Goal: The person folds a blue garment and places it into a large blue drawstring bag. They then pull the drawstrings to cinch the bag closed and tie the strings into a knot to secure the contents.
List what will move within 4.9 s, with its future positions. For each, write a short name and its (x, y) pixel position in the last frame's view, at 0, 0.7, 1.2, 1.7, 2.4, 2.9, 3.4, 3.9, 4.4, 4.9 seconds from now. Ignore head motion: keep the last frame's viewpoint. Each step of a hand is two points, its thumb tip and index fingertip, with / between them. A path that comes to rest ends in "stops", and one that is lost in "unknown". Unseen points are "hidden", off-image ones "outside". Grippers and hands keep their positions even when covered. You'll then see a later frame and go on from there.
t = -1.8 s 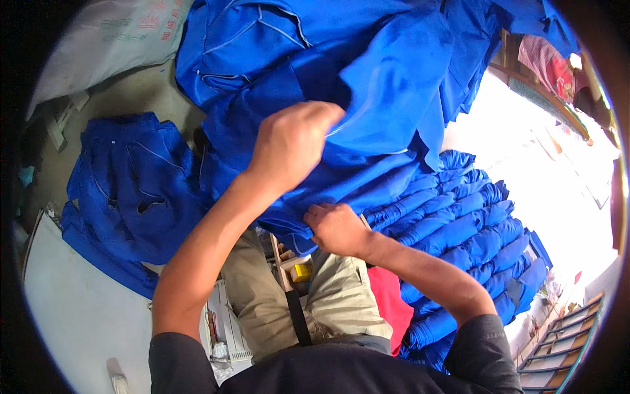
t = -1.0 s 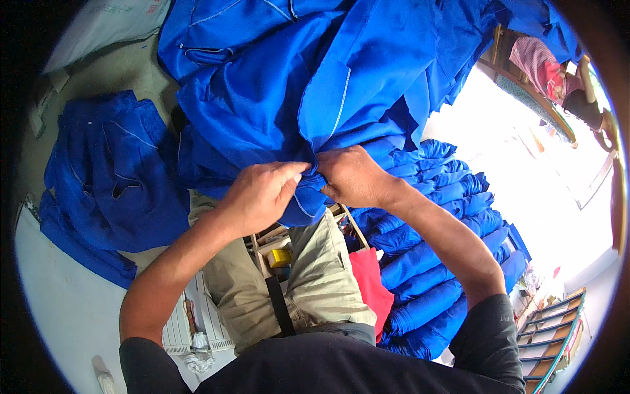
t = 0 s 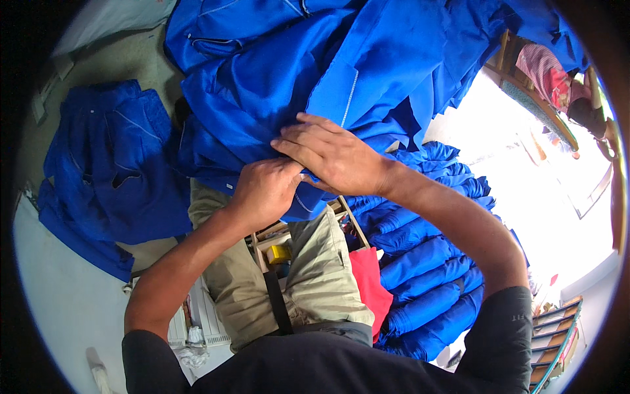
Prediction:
bunch of blue jackets: (305, 98) (344, 98) (334, 119) (321, 126) (312, 139) (303, 132) (317, 122) (314, 107) (312, 108) (302, 95)
blue jacket: (231, 22) (231, 22) (231, 22) (231, 22) (231, 22) outside (346, 75) hidden hidden hidden
left hand: (298, 179)/(301, 166) (331, 112)/(326, 99) (434, 225)/(431, 221) (190, 98)/(190, 95) (180, 167)/(180, 167) outside (303, 199)/(314, 190) (279, 179)/(297, 165) (296, 192)/(302, 170) (288, 169)/(295, 154)
right hand: (306, 174)/(285, 143) (297, 189)/(295, 182) (282, 242)/(273, 229) (289, 246)/(285, 232) (305, 252)/(298, 234) (297, 243)/(291, 227) (301, 225)/(294, 209) (327, 194)/(327, 181) (329, 190)/(329, 177) (311, 168)/(309, 137)

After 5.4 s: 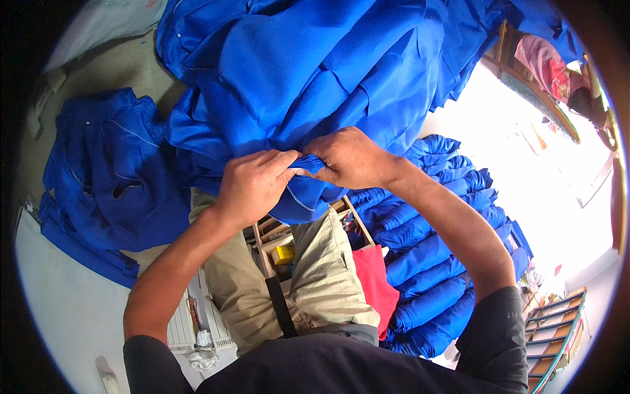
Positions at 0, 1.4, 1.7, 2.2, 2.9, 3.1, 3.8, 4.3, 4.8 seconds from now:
bunch of blue jackets: (305, 98) (305, 99) (306, 98) (307, 98) (307, 98) (308, 98) (313, 101) (309, 136) (312, 101)
blue jacket: (195, 34) (195, 34) (195, 34) (195, 34) (195, 34) (195, 34) (195, 34) (278, 17) (382, 37)
right hand: (306, 175)/(310, 160) (305, 170)/(314, 159) (304, 171)/(313, 159) (304, 171)/(312, 158) (309, 172)/(312, 157) (303, 173)/(310, 160) (314, 226)/(308, 207) (308, 265)/(304, 250) (314, 251)/(310, 235)

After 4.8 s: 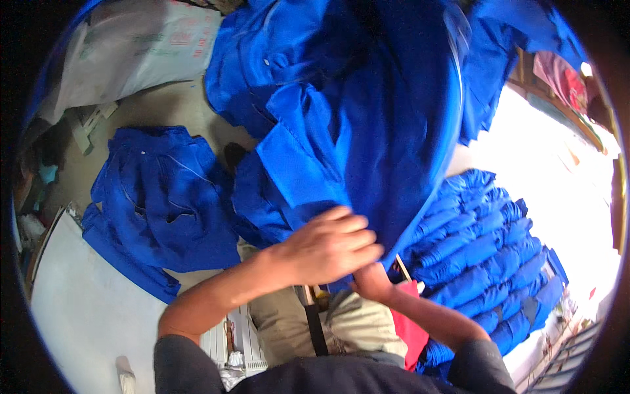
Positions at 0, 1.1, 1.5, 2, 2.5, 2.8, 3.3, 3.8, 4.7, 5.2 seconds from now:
bunch of blue jackets: (349, 153) (382, 176) (371, 170) (359, 167) (346, 168) (356, 158) (393, 159) (411, 167) (367, 145) (369, 141)
left hand: (356, 233)/(357, 230) (359, 245)/(376, 239) (354, 251)/(373, 238) (360, 238)/(370, 227) (365, 237)/(369, 229) (364, 235)/(366, 220) (379, 98)/(362, 105) (480, 202)/(474, 194) (344, 215)/(339, 203) (398, 217)/(391, 209)
right hand: (351, 284)/(348, 270) (393, 257)/(393, 245) (390, 249)/(390, 238) (392, 239)/(391, 225) (371, 242)/(349, 216) (370, 240)/(382, 218) (338, 261)/(339, 254) (361, 241)/(368, 227) (349, 176)/(372, 185) (352, 174)/(371, 184)

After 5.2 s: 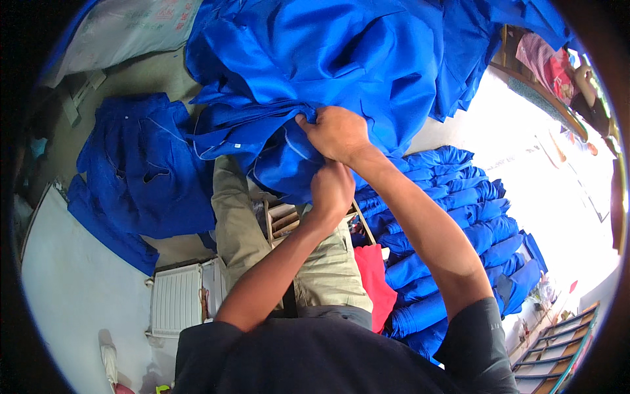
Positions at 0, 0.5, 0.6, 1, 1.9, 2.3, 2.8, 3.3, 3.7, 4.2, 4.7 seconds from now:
bunch of blue jackets: (320, 94) (313, 89) (314, 87) (362, 86) (402, 204) (438, 213) (415, 292) (316, 324) (293, 329) (312, 347) outside
left hand: (351, 167)/(344, 160) (381, 155)/(374, 153) (356, 187)/(354, 176) (212, 223)/(213, 215) (184, 253)/(187, 252) (208, 265)/(212, 265) (185, 266)/(188, 264) (162, 271)/(165, 268) (161, 278)/(164, 274) (153, 277)/(156, 272) outside
right hand: (299, 119)/(321, 131) (321, 96)/(339, 102) (350, 97)/(363, 100) (522, 86)/(519, 92) (522, 249)/(515, 253) (564, 257)/(556, 259) (510, 323)/(508, 312) (424, 346)/(434, 344) (424, 353)/(438, 338) (464, 371)/(456, 353) outside

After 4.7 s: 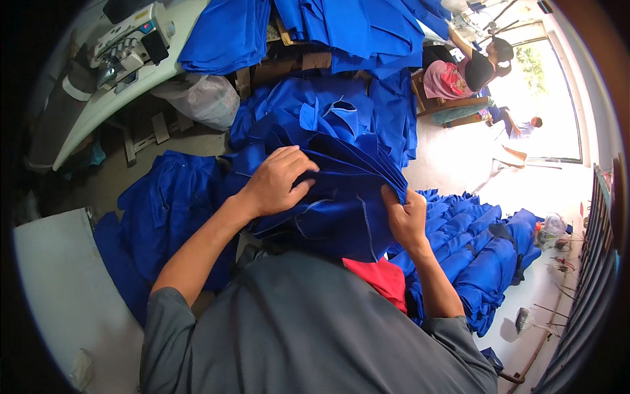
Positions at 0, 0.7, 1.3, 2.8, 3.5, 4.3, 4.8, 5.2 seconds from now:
bunch of blue jackets: (325, 192) (318, 189) (316, 194) (299, 198) (303, 194) (320, 187) (303, 192) (311, 199)
left hand: (304, 180)/(309, 168) (253, 181)/(254, 175) (275, 182)/(281, 181) (237, 203)/(240, 198) (244, 183)/(248, 179) (239, 181)/(241, 178) (240, 187)/(244, 183) (259, 173)/(264, 171)
right hand: (386, 188)/(390, 200) (384, 207)/(382, 220) (370, 218)/(371, 228) (382, 215)/(381, 226) (368, 221)/(368, 228) (389, 215)/(385, 220) (365, 221)/(368, 228) (352, 236)/(358, 240)

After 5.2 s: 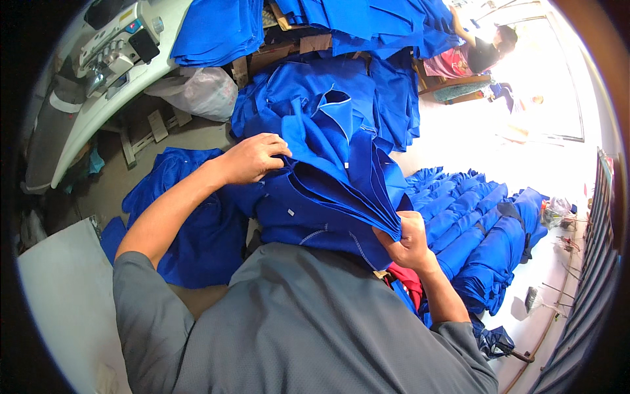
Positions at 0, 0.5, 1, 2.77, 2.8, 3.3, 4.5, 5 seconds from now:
bunch of blue jackets: (330, 192) (331, 188) (337, 175) (314, 196) (316, 195) (314, 183) (328, 186) (316, 196)
left hand: (271, 166)/(277, 164) (264, 169)/(269, 163) (249, 183)/(258, 170) (266, 182)/(279, 179) (263, 180)/(276, 176) (257, 156)/(257, 157) (240, 168)/(249, 159) (237, 179)/(248, 173)
right hand: (376, 229)/(381, 232) (389, 207)/(391, 213) (411, 183)/(408, 193) (346, 237)/(367, 236) (349, 234)/(368, 235) (350, 233)/(367, 234) (408, 205)/(413, 213) (373, 252)/(387, 248)

